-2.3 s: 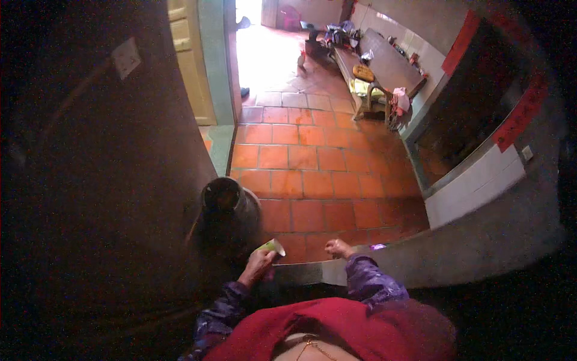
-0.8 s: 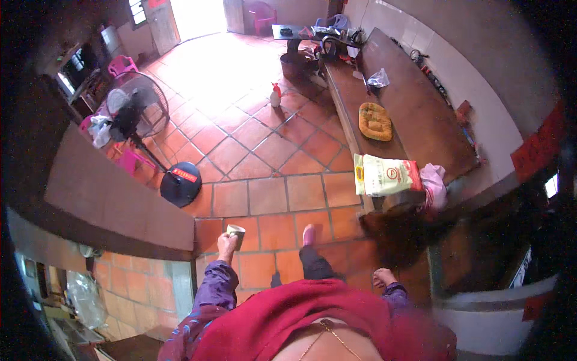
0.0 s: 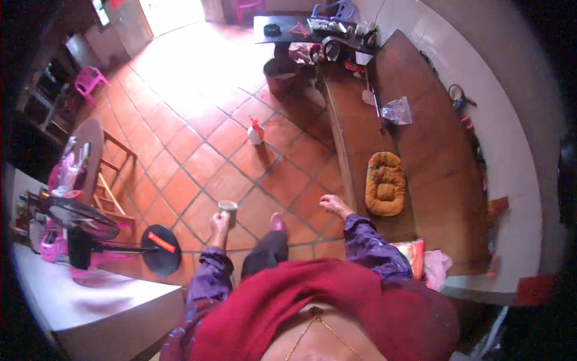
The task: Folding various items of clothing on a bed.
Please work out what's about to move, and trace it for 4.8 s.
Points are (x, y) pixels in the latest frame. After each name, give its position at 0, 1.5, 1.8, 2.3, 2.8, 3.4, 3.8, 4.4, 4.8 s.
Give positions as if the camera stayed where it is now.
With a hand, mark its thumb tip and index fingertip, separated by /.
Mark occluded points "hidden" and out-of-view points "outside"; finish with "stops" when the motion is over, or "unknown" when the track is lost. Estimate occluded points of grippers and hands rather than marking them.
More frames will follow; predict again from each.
green mug: (227, 212) (276, 52) (272, 51) (283, 44) (292, 43) (284, 48) (275, 55) (281, 58) (281, 56)
steel kettle: (369, 38) (369, 38) (369, 38) (369, 36) (361, 28) (314, 39) (301, 48) stops
left hand: (227, 213)/(224, 218) (271, 58)/(271, 63) (266, 56)/(264, 61) (276, 49)/(275, 53) (287, 50)/(285, 53) (282, 55)/(282, 60) (276, 61)/(275, 66) (282, 64)/(280, 68) (282, 62)/(281, 67)
right hand: (321, 203)/(321, 202) (359, 50)/(359, 52) (366, 46)/(367, 50) (372, 43)/(371, 46) (370, 39)/(370, 41) (330, 49)/(328, 50) (314, 57)/(314, 59) stops

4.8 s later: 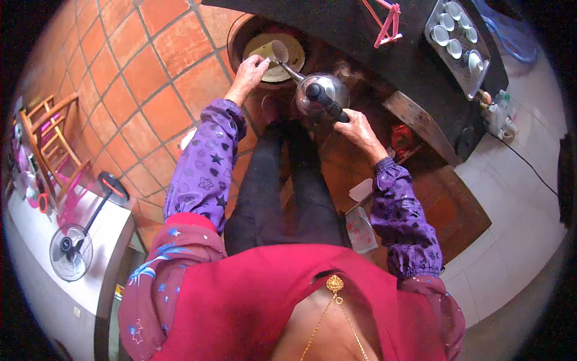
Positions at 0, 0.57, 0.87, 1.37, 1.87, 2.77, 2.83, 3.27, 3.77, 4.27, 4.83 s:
green mug: (270, 53) (295, 58) (282, 58) (291, 37) (313, 2) (308, 3) stops
steel kettle: (322, 97) (343, 111) (351, 106) (358, 110) (364, 81) (384, 76) (384, 76) (370, 76) (369, 75) (374, 85) (373, 88)
left hand: (270, 61)/(264, 63) (277, 65)/(273, 71) (274, 56)/(265, 64) (276, 38)/(265, 37) (295, 10)/(293, 16) (206, 172)/(208, 171) (205, 178)/(207, 176) (211, 177)/(213, 174) (217, 177)/(221, 173) (219, 180)/(221, 176) (217, 181)/(219, 177)
right hand: (338, 124)/(339, 121) (356, 140)/(356, 137) (359, 139)/(358, 136) (366, 141)/(366, 139) (378, 119)/(377, 117) (407, 99)/(408, 99) (406, 99)/(407, 98) (393, 89)/(394, 84) (389, 86)/(393, 82) (396, 97)/(397, 97) (389, 100)/(393, 99)

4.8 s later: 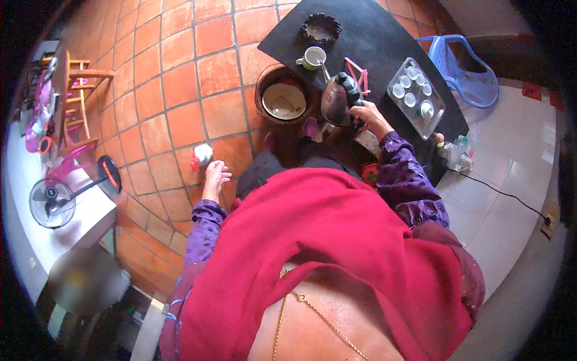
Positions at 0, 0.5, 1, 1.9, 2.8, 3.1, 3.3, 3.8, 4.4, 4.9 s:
steel kettle: (341, 100) (343, 101) (347, 99) (414, 139) (418, 122) (417, 128) (414, 133) (412, 138) (418, 152) (421, 150)
pink phone stand: (358, 75) (358, 75) (358, 75) (358, 75) (358, 75) (358, 75) (358, 75) (358, 75) (358, 75) (358, 58)
left hand: (222, 161)/(222, 161) (225, 159)/(224, 160) (223, 152)/(224, 154) (241, 123)/(238, 125) (248, 117)/(245, 120) (249, 118)/(246, 120) (249, 116)/(246, 118) (255, 102)/(252, 103) (350, 87)/(338, 73) (358, 52)/(357, 51)
right hand: (351, 110)/(353, 110) (351, 111)/(354, 113) (353, 116)/(355, 118) (414, 150)/(415, 152) (420, 133)/(420, 136) (418, 138)/(418, 141) (415, 144)/(415, 146) (408, 152)/(407, 154) (411, 164)/(410, 166) (413, 171)/(412, 174)

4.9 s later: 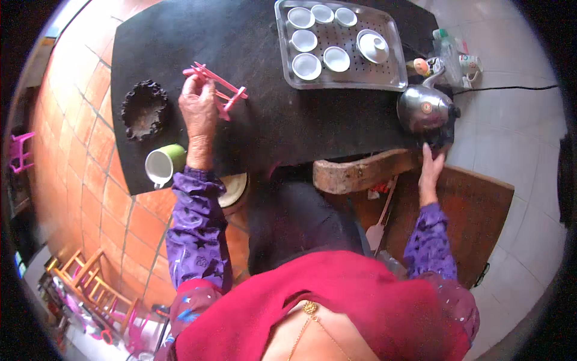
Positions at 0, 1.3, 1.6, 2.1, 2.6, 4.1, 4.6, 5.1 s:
pink phone stand: (217, 89) (229, 115) stops
steel tea tray: (341, 45) (343, 54) (332, 70) (324, 97) (320, 107) stops
small white teacup: (336, 60) (334, 65) (323, 84) (317, 120) (316, 128) (299, 111) (286, 91) (294, 96)
small white teacup: (304, 41) (300, 47) (285, 66) (275, 100) (275, 105) stops
small white teacup: (301, 18) (299, 30) (285, 50) (274, 91) (273, 96) stops
small white teacup: (323, 14) (321, 22) (304, 37) (291, 66) stops
small white teacup: (345, 17) (342, 20) (326, 31) (314, 52) stops
left hand: (211, 78)/(210, 75) (283, 73)/(277, 65) (272, 97)/(265, 89) (269, 132)/(260, 124) (272, 136)/(260, 127) (252, 84)/(244, 80) (259, 75)/(244, 71) (273, 75)/(263, 68)
right hand: (431, 145)/(433, 146) (365, 83)/(364, 75) (355, 94)/(356, 88) (354, 116)/(351, 111) (321, 104)/(315, 98) (295, 80)/(289, 77) (281, 61)/(277, 53) (279, 67)/(274, 61)

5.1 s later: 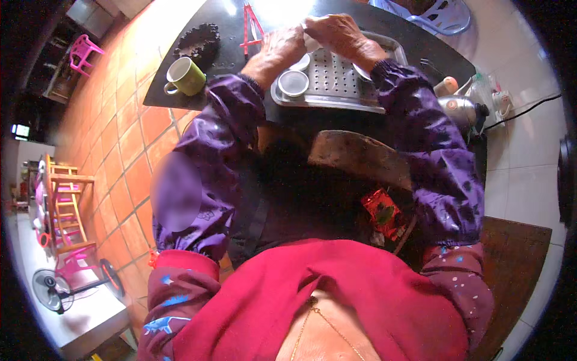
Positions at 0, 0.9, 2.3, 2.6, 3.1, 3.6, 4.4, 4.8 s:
small white teacup: (311, 42) (299, 49) (329, 67) (333, 60) stops
small white teacup: (300, 61) (300, 61) (300, 61) (300, 61) (300, 61) (299, 60) (290, 37) (286, 31)
left hand: (303, 33)/(298, 33) (281, 51)/(275, 48) (284, 62)/(281, 58) (285, 66)/(283, 58) (286, 67)/(284, 59) (305, 64)/(283, 51) (294, 47)/(279, 39) (283, 37)/(281, 23)
right hand: (309, 30)/(307, 27) (308, 40)/(303, 33) (330, 51)/(330, 50) (331, 45)/(329, 40) (309, 52)/(312, 49) (335, 44)/(335, 39) (397, 113)/(396, 108) (396, 125)/(395, 120)

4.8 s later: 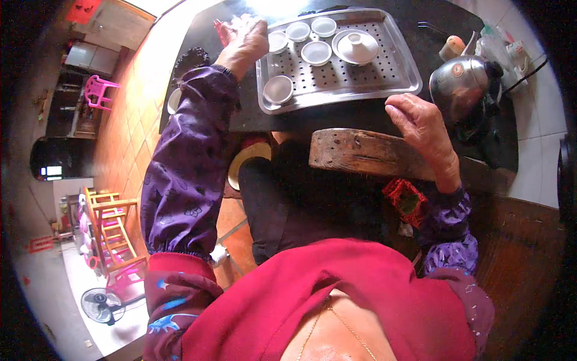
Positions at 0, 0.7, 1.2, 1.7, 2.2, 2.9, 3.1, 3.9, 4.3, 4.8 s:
small white teacup: (260, 36) (286, 63) (282, 69) stops
small white teacup: (276, 42) (276, 42) (272, 43) (289, 19) (310, 17) (283, 41) stops
small white teacup: (298, 32) (298, 32) (298, 32) (298, 32) (298, 32) (298, 32) (298, 32) (340, 14) (329, 11) (302, 27)
left hand: (260, 43)/(255, 29) (295, 72)/(278, 60) (260, 81)/(249, 69) (231, 118)/(223, 110) (238, 108)/(231, 100) (235, 112)/(229, 106) stops
right hand: (392, 109)/(392, 102) (322, 43)/(325, 40) (282, 55)/(261, 41) (296, 29)/(282, 15) (317, 19)/(304, 11) (281, 34)/(272, 12) (302, 38)/(298, 16) (349, 24)/(338, 7) (342, 16)/(326, 10) (303, 38)/(294, 20)

